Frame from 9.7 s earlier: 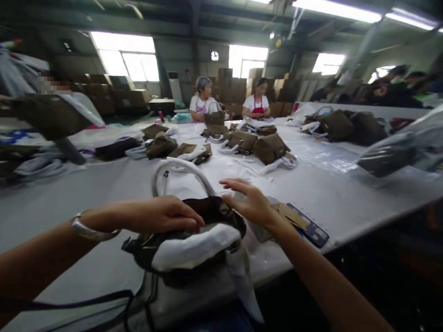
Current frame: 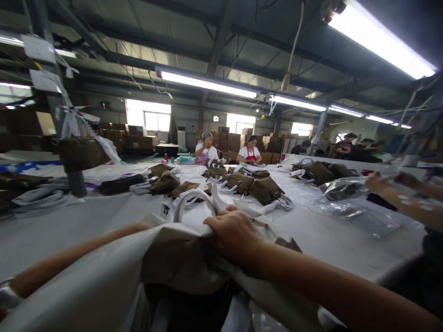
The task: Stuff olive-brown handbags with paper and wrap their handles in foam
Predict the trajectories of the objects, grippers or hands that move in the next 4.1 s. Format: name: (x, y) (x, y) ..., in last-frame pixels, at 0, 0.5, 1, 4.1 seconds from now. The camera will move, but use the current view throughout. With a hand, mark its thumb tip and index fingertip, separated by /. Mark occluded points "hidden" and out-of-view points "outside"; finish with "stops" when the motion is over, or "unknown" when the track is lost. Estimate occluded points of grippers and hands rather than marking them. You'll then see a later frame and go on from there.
olive-brown handbag with foam-wrapped handles: (194, 309) (194, 309) (194, 309) (187, 265)
grey stuffing paper sheet: (173, 263) (201, 260) (155, 278) (258, 247)
right hand: (208, 235)/(210, 232) (221, 246)/(217, 242) (193, 278)/(169, 235) (206, 277)/(194, 280)

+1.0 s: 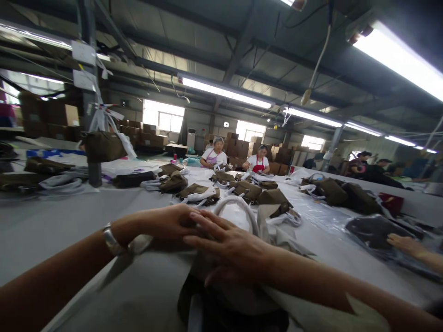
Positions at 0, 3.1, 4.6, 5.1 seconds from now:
olive-brown handbag with foam-wrapped handles: (232, 309) (199, 269) (179, 273) (179, 272)
grey stuffing paper sheet: (173, 277) (270, 260) hidden hidden
left hand: (202, 235)/(212, 226) (204, 236)/(211, 234) (201, 240)/(207, 234) (196, 237)/(200, 232)
right hand: (208, 283)/(188, 236) (213, 285)/(200, 285) unknown

